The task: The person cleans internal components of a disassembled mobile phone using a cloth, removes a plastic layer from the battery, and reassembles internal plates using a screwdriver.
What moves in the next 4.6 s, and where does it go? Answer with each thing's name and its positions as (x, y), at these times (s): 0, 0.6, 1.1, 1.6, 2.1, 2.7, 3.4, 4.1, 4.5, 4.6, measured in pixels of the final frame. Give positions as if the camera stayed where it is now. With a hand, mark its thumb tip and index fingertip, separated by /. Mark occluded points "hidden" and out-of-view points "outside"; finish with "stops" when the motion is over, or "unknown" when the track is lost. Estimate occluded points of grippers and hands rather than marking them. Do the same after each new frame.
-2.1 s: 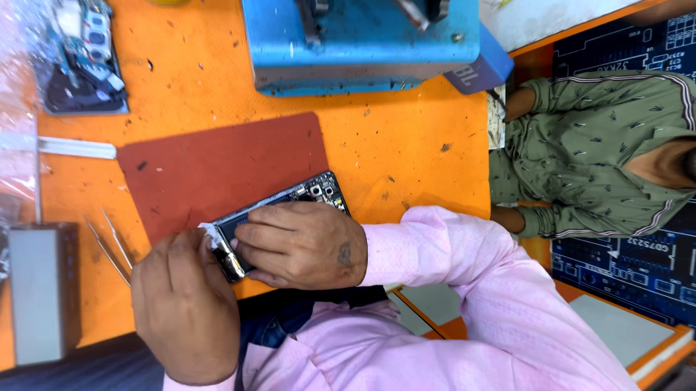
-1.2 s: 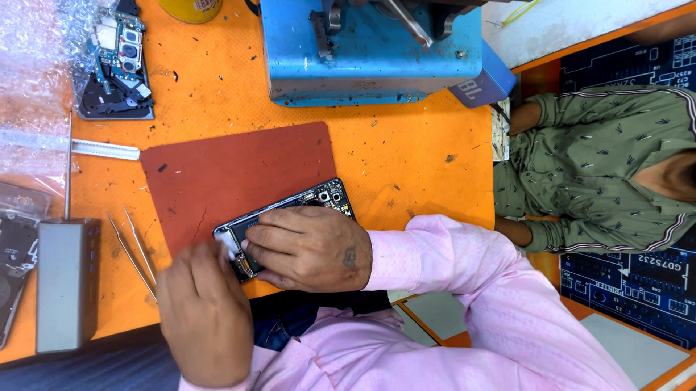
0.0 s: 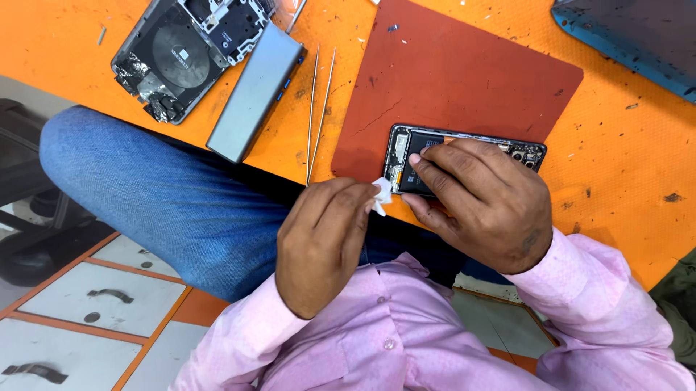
small white cleaning cloth: (381, 195) (410, 127) (438, 128) (392, 124) (390, 165) (396, 195) (390, 192) (385, 190) (404, 150) (403, 139)
left hand: (362, 209)/(368, 188) (399, 124)/(402, 116) (429, 122)/(433, 115) (383, 119)/(385, 107) (381, 170)/(380, 155) (380, 218)/(394, 194) (460, 231)/(468, 211) (378, 208)/(378, 190) (392, 155)/(391, 144) (393, 141)/(391, 132)
right hand: (412, 192)/(417, 161) (413, 190)/(421, 168) (420, 191)/(427, 168) (432, 194)/(421, 170) (434, 190)/(421, 172) (452, 172)/(454, 148) (448, 169)/(452, 149) (450, 169)/(455, 147) (450, 168)/(451, 145) (445, 165)/(445, 142)

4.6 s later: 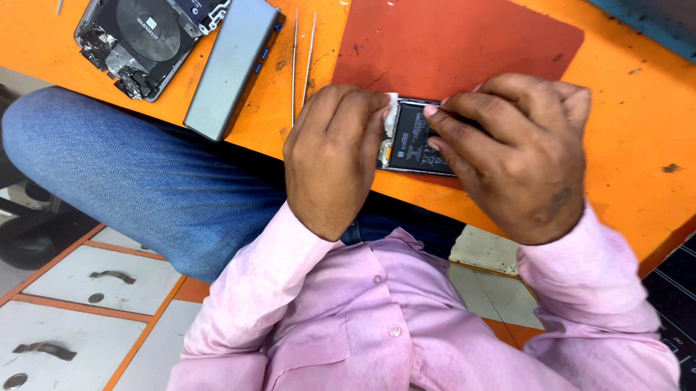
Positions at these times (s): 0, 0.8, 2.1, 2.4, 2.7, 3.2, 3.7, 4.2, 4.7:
small white cleaning cloth: (390, 112) (379, 102) (366, 123) (370, 134) (367, 133) (369, 117) (366, 92) (402, 183) (425, 146)
opened phone with exposed battery: (461, 138) (463, 117) (453, 140) (457, 140) (454, 143) (454, 142) (456, 137) (451, 124) (451, 124)
left hand: (381, 115)/(378, 105) (382, 108)/(376, 96) (377, 120)/(366, 112) (379, 124)/(369, 120) (379, 126)/(368, 121) (376, 113)/(367, 109) (348, 115)/(346, 95) (388, 178)/(380, 164) (299, 121)/(307, 94)
right hand: (435, 137)/(434, 113) (512, 220)/(508, 224) (403, 182)/(405, 161) (404, 177)/(405, 157) (403, 179)/(403, 158) (402, 178)/(403, 158) (404, 173)/(405, 154) (402, 177)/(404, 160) (425, 141)/(425, 111)

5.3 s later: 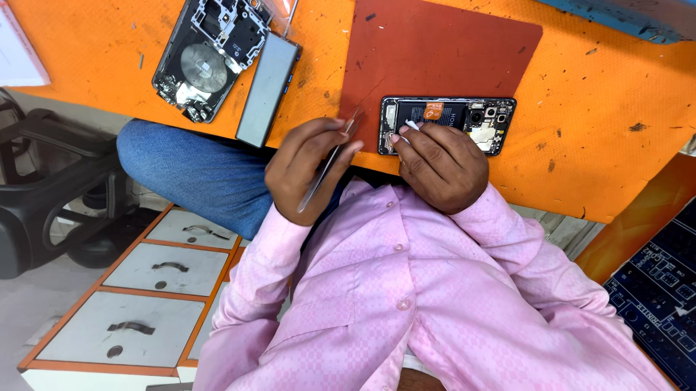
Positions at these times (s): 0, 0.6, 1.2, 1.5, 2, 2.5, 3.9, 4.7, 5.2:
small white cleaning cloth: (410, 127) (409, 126) (410, 126) (409, 126) (408, 128) (407, 162) (611, 74) (645, 42) (645, 42)
opened phone with exposed battery: (447, 126) (445, 126) (448, 125) (446, 125) (444, 128) (444, 125) (442, 129) (512, 98) (547, 61)
metal tweezers: (327, 166) (359, 183) (375, 176) (372, 177) (365, 185) (328, 194) (342, 69) stops
left hand: (355, 144)/(341, 133) (377, 145)/(373, 149) (381, 142)/(378, 142) (383, 137)/(379, 139) (380, 141)/(374, 143) (363, 161)/(351, 153) (405, 163)/(418, 103) (456, 139)/(501, 62) (495, 109)/(549, 32)
right hand: (406, 150)/(396, 136) (403, 154)/(395, 138) (403, 153)/(396, 138) (403, 152)/(395, 138) (403, 152)/(393, 139) (395, 154)/(399, 137) (588, 103)/(610, 73) (632, 123)/(668, 95) (640, 135)/(675, 109)

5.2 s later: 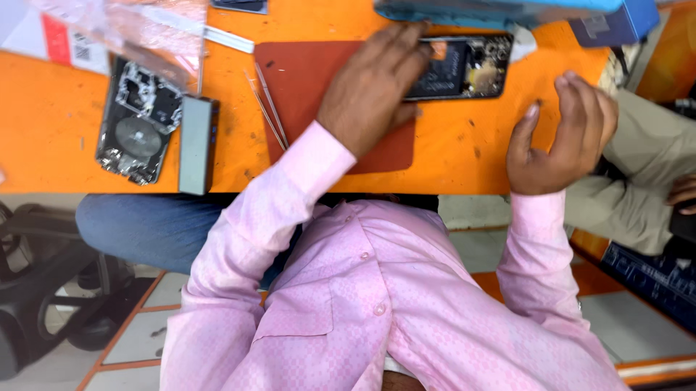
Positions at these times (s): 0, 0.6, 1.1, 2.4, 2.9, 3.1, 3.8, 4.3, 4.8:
opened phone with exposed battery: (448, 67) (461, 54) stops
dark grey phone back cover: (139, 119) (140, 116) (138, 118) (201, 148) (305, 109) (320, 114) (323, 107) (330, 106) (330, 102)
black and silver inner plate with charging coil: (144, 117) (142, 113) (138, 116) (205, 155) (309, 111) (326, 113) (341, 106) (341, 107) (328, 114)
left hand: (416, 114)/(433, 45) (164, 163)/(67, 125) (158, 161)/(67, 123) (211, 209)/(131, 172) (307, 163)/(254, 116) (324, 159)/(283, 114) (357, 132)/(319, 69) (356, 131)/(324, 69) (346, 134)/(314, 74)
right hand: (542, 112)/(558, 85) (321, 166)/(308, 150) (244, 155)/(216, 129) (299, 122)/(312, 110) (315, 206)/(316, 187) (345, 182)/(347, 161) (386, 128)/(385, 84) (387, 132)/(380, 91) (391, 131)/(378, 96)

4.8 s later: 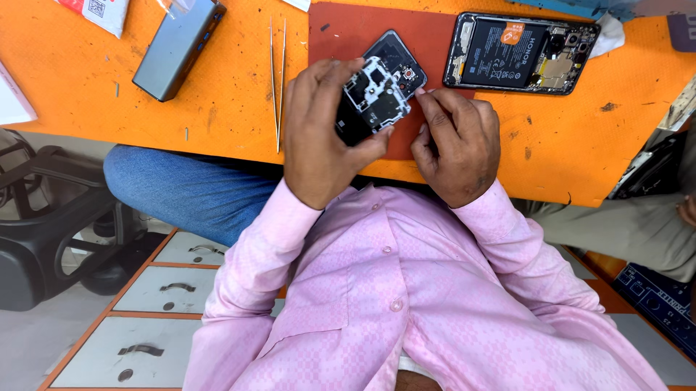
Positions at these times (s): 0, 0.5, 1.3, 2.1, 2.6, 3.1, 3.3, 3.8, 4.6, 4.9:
black and silver inner plate with charging coil: (364, 106) (315, 108) (341, 69) (376, 99) stops
left hand: (381, 130)/(357, 61) (333, 135)/(295, 68) (361, 93)/(330, 36) (387, 134)/(367, 59) (296, 119)/(290, 107) (307, 116)/(297, 111) (308, 116)/(299, 114) (322, 111)/(318, 97) (329, 32)/(332, 18) (332, 32)/(327, 25)
right hand: (428, 129)/(421, 90) (422, 128)/(415, 90) (370, 146)/(358, 119) (391, 115)/(397, 98) (391, 113)/(392, 109) stops

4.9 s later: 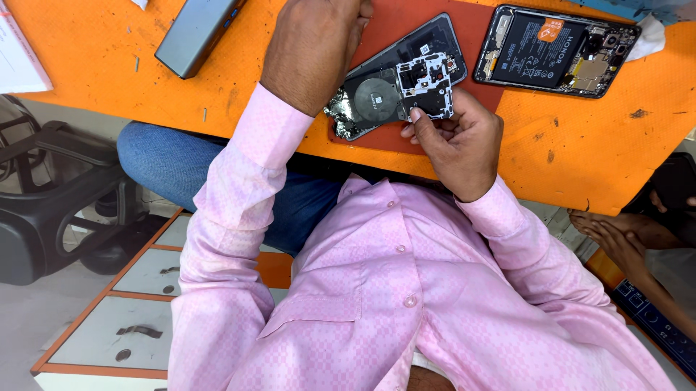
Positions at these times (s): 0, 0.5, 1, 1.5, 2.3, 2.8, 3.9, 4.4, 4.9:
metal tweezers: (311, 31) (311, 31) (311, 31) (311, 31) (311, 31) (311, 31) (311, 31) (305, 67) (243, 64)
black and silver inner plate with charging coil: (398, 96) (401, 96) (403, 101) (405, 120) (455, 131) (452, 205) (454, 189) stops
left hand: (365, 20)/(361, 13) (349, 31)/(353, 20) (347, 86)/(358, 73) (348, 82)/(349, 76) (351, 83)/(352, 72) (346, 81)/(355, 69) (344, 70)/(348, 59) (304, 83)/(296, 69) (359, 105)/(331, 67)
right hand: (415, 112)/(415, 105) (417, 113)/(419, 107) (419, 117)/(419, 110) (423, 138)/(422, 129) (467, 156)/(470, 144) (491, 193)/(491, 192) (487, 186)/(491, 182) (488, 181)/(498, 177) (487, 181)/(498, 178)

